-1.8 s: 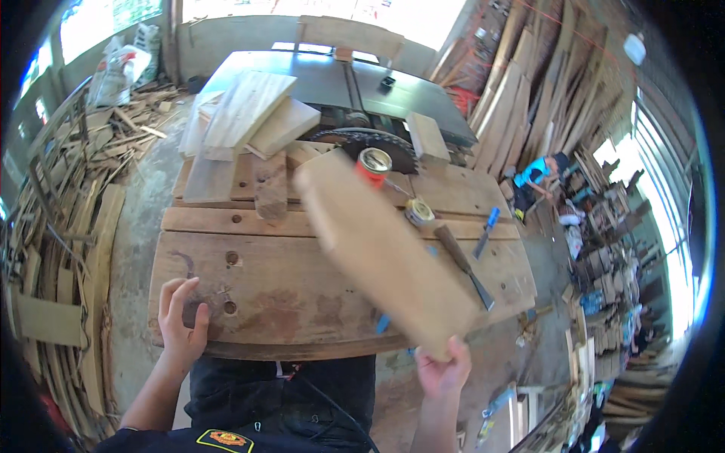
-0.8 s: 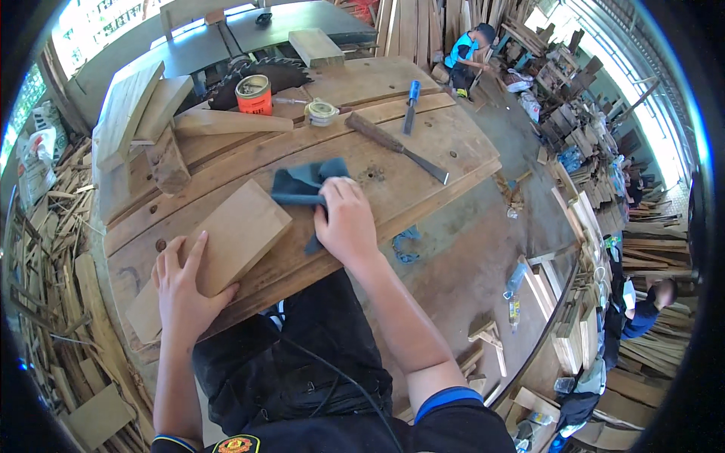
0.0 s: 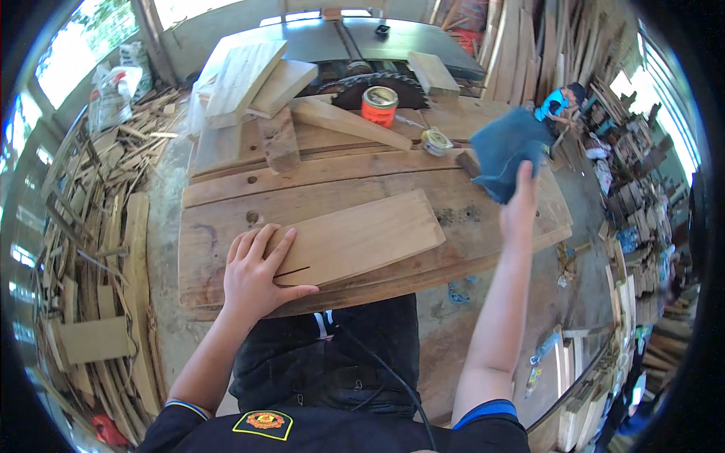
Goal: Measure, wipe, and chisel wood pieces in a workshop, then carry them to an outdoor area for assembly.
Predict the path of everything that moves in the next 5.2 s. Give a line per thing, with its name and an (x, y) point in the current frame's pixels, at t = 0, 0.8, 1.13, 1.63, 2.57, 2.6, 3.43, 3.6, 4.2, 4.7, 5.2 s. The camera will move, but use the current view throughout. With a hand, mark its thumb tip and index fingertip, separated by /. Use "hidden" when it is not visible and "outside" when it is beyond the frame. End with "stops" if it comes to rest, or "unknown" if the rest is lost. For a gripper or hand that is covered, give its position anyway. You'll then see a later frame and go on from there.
tapered wooden board with a slot: (346, 240) (330, 248) (326, 252) (326, 245) (323, 247) (324, 246) (309, 256) (312, 261) (310, 255) (311, 261) (340, 249)
blue cloth: (510, 151) (507, 205) stops
wide chisel with wooden handle: (468, 164) (495, 270) (486, 235) (493, 208) (444, 217) (436, 218) (404, 227) (420, 224) (380, 243) (403, 215) (469, 180)
left hand: (314, 288)/(290, 232) (323, 282)/(295, 229) (323, 282)/(296, 231) (322, 284)/(295, 232) (320, 286)/(294, 233) (321, 286)/(295, 233) (286, 302)/(263, 243) (289, 303)/(264, 246) (281, 305)/(265, 247) (286, 308)/(268, 246) (278, 302)/(262, 249)
right hand: (526, 165)/(520, 151) (497, 240)/(491, 231) (499, 184)/(483, 177) (516, 175)/(507, 205) (466, 175)/(457, 213) (459, 177)/(451, 214) (427, 184)/(421, 225) (447, 177)/(438, 218) (403, 198)/(396, 242) (421, 173)/(417, 214) (467, 152)/(461, 189)

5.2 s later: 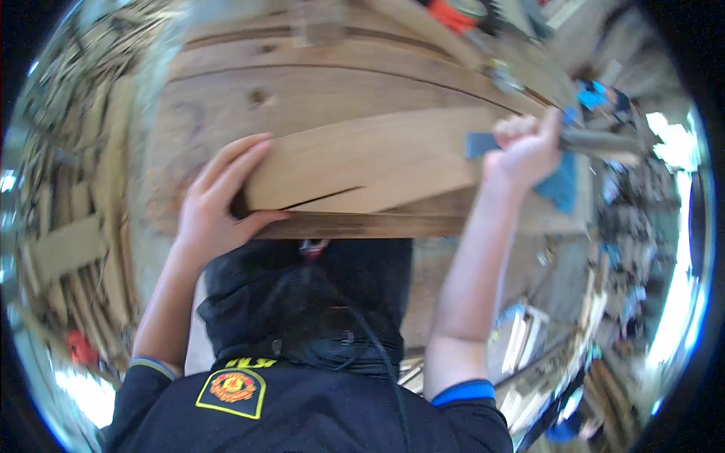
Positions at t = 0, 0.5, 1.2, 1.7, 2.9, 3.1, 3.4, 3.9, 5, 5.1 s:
tapered wooden board with a slot: (374, 162) (383, 151) (413, 154) (413, 155) (364, 154) (372, 169) (410, 178) (408, 193) (407, 187) (398, 165)
wide chisel with wooden handle: (557, 142) (550, 97) (556, 99) (564, 115) (555, 107) (554, 92) (513, 57) (473, 38) (457, 80) (438, 100)
left hand: (274, 215)/(266, 142) (263, 194)/(259, 134) (309, 194)/(336, 110) (331, 195)/(336, 125) (304, 186)/(285, 132) (321, 230)/(307, 154) (357, 292)/(366, 223) (368, 289)/(377, 177) (382, 254)/(380, 173) (381, 252)/(379, 175)
right hand: (555, 109)/(536, 144) (507, 80)/(495, 110) (515, 85)/(494, 109) (534, 93)/(512, 104) (529, 84)/(520, 106) (515, 69)/(513, 99) (480, 44)/(490, 70) (450, 41)/(464, 62) (429, 91)/(437, 110) (409, 113)/(422, 130)

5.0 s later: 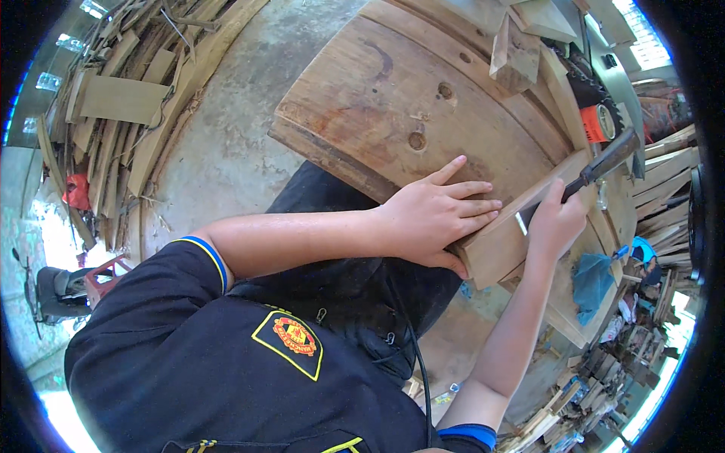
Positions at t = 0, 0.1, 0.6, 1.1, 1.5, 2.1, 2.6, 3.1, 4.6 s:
tapered wooden board with a slot: (510, 236) (512, 216) (516, 212) (527, 217) (528, 221) (543, 222) (511, 204) (501, 204) (493, 199)
wide chisel with wooden handle: (580, 181) (563, 188) (569, 192) (578, 211) (577, 241) (569, 318) (617, 302) (635, 280) (620, 239)
left hand: (460, 275)/(496, 213) (459, 274)/(493, 213) (461, 273)/(493, 214) (459, 271)/(493, 215) (459, 273)/(494, 216) (469, 263)/(497, 252) (392, 199)/(439, 166) (394, 188)/(427, 155) (403, 198)/(435, 162)
right hand: (560, 177)/(553, 192) (543, 184)/(538, 200) (532, 188)/(529, 203) (556, 200)/(551, 216) (558, 232)/(550, 245) (567, 305)/(569, 291) (604, 273)/(613, 273) (618, 257)/(622, 253) (586, 216)/(592, 208)

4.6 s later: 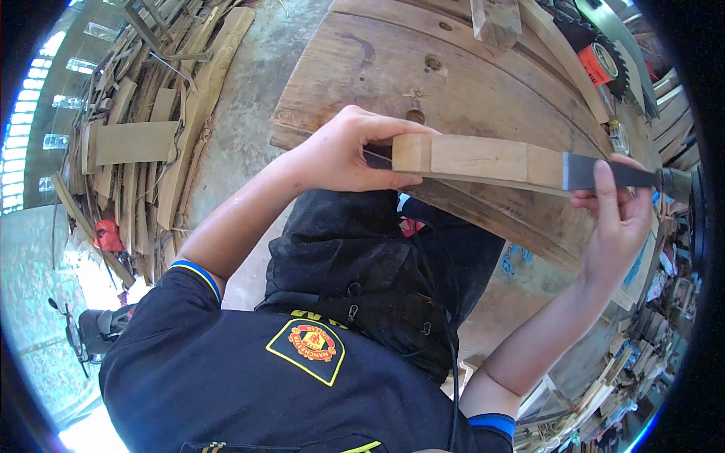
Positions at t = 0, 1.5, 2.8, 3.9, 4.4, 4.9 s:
tapered wooden board with a slot: (504, 161) (469, 174) (567, 165) (563, 155) (568, 158) (571, 172)
wide chisel with wooden handle: (646, 179) (600, 184) (564, 125) (544, 110) (562, 126) (566, 144)
left hand: (412, 179)/(436, 135) (444, 191)/(468, 154) (423, 167)/(439, 138) (421, 157)/(431, 135) (427, 161)/(440, 138) (439, 171)/(449, 144)
right hand: (606, 160)/(611, 151) (527, 171)/(539, 166) (498, 139)/(519, 140) (486, 131)/(500, 133) (491, 129)/(505, 131) (487, 150)/(497, 148)

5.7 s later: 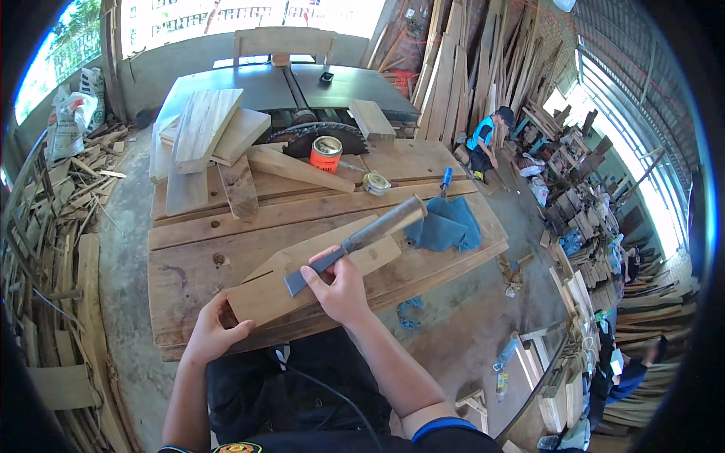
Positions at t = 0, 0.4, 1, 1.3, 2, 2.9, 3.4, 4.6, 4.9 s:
tapered wooden board with a slot: (297, 266) (302, 260) (310, 267) (311, 264) (318, 275) (311, 268) (312, 279) stops
wide chisel with wooden handle: (353, 243) (346, 243) (347, 247) (347, 247) (427, 236) (417, 233) (416, 215) (434, 200) (427, 190)
left hand: (251, 322)/(245, 294) (263, 329)/(243, 296) (272, 339)/(242, 309) (275, 338)/(244, 309) (273, 336)/(243, 307) (263, 332)/(236, 300) (286, 335)/(254, 306) stops
right hand: (302, 268)/(313, 264) (299, 272)/(309, 265) (304, 283)/(314, 275) (307, 282)/(318, 273) (380, 257)/(390, 251) (378, 250)/(388, 248) (377, 232)/(385, 228) (400, 220)/(408, 214) (394, 212)/(400, 208)

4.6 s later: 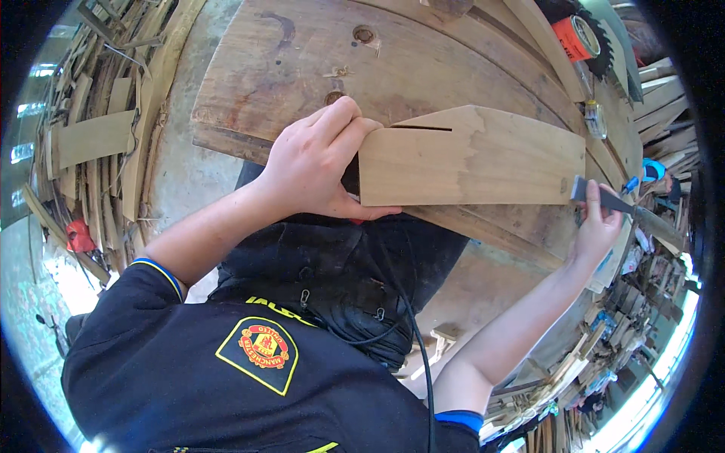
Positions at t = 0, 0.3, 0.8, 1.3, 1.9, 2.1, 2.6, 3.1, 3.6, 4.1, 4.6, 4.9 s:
tapered wooden board with a slot: (470, 161) (476, 160) (474, 159) (475, 160) (463, 161) (462, 160) (455, 162) (515, 163) (467, 144) (508, 147) (497, 143) (494, 147)
wide chisel with wooden handle: (629, 210) (635, 196) (629, 179) (633, 162) (613, 140) (618, 152) (572, 109) (501, 85) (609, 169) (545, 111) (512, 73) (463, 74)
left hand: (392, 200)/(373, 127) (393, 203)/(373, 128) (391, 205)/(370, 134) (395, 204)/(371, 134) (392, 201)/(376, 127) (393, 202)/(377, 128) (398, 204)/(383, 127) (378, 202)/(364, 134) (363, 177)/(357, 112) (368, 181)/(357, 116) stops
right hand: (590, 182)/(598, 184) (594, 171)/(598, 173) (586, 155)/(594, 157) (585, 130)/(592, 132) (545, 124)/(556, 120) (569, 120)/(577, 122) (501, 112)/(510, 106) (416, 115)/(428, 113) (548, 151)/(551, 157) (455, 144)/(471, 141) (428, 133)/(443, 128) (403, 148)/(418, 138)

